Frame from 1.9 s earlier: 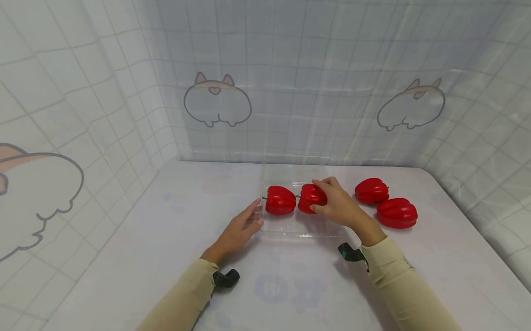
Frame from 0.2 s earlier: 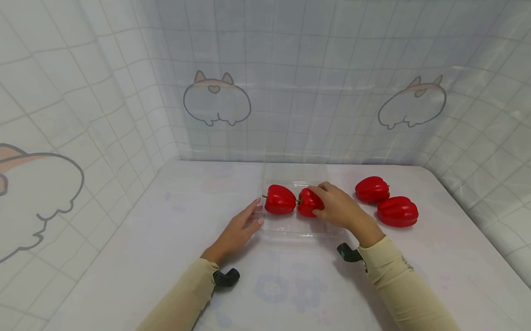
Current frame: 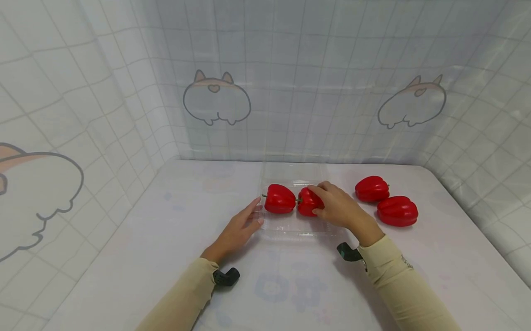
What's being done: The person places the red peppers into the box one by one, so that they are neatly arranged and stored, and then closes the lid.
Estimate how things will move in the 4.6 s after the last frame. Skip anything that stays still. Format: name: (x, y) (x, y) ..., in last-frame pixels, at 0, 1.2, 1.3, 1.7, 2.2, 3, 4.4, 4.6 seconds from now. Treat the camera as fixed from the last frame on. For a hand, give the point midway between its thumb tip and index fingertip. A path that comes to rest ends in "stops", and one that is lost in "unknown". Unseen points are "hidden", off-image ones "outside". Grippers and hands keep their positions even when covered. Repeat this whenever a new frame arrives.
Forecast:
right hand: (304, 203) (308, 199) (309, 198) (333, 195) (369, 189) (397, 191) (405, 207) (403, 208)

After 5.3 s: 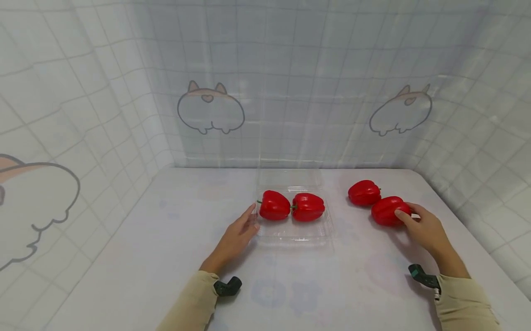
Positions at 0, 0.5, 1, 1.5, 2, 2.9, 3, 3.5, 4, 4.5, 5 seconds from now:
red bell pepper: (390, 211) (394, 208) (392, 208) (391, 208) (388, 207) (380, 207) (379, 207) (367, 206) (359, 203) (348, 196) (341, 194)
right hand: (397, 210) (401, 205) (398, 204) (398, 200) (396, 202) (386, 200) (385, 200) (370, 199) (362, 196) (351, 189) (344, 187)

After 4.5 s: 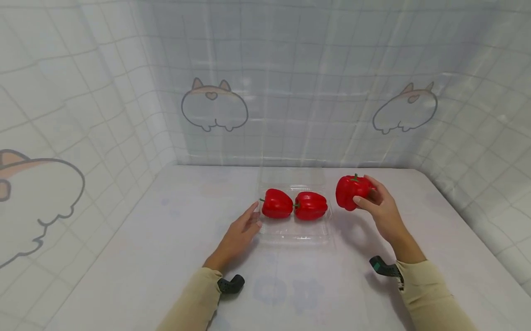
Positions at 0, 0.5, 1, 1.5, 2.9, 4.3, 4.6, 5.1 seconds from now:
red bell pepper: (353, 192) (346, 190) (336, 194) (327, 195) (301, 203) (288, 215) stops
right hand: (354, 187) (347, 185) (336, 191) (328, 190) (297, 201) (284, 213) (284, 215) (281, 217)

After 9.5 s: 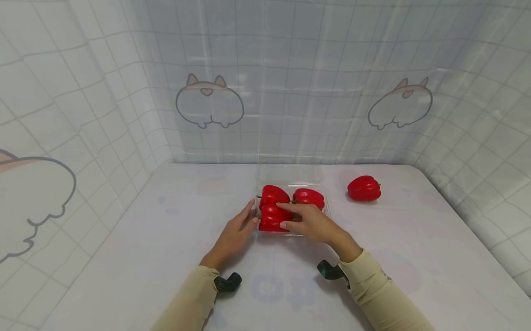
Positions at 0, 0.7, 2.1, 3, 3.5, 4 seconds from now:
right hand: (272, 219) (271, 218) (320, 186) (377, 180) (379, 183) (374, 186)

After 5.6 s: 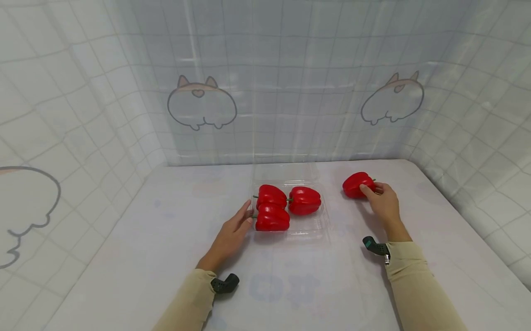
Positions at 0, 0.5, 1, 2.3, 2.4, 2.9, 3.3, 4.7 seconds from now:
red bell pepper: (358, 185) (357, 185) (355, 184) (352, 180) (351, 180) (346, 181) (346, 179) (325, 189)
right hand: (365, 184) (364, 182) (361, 180) (355, 174) (353, 173) (347, 173) (345, 172) (323, 185)

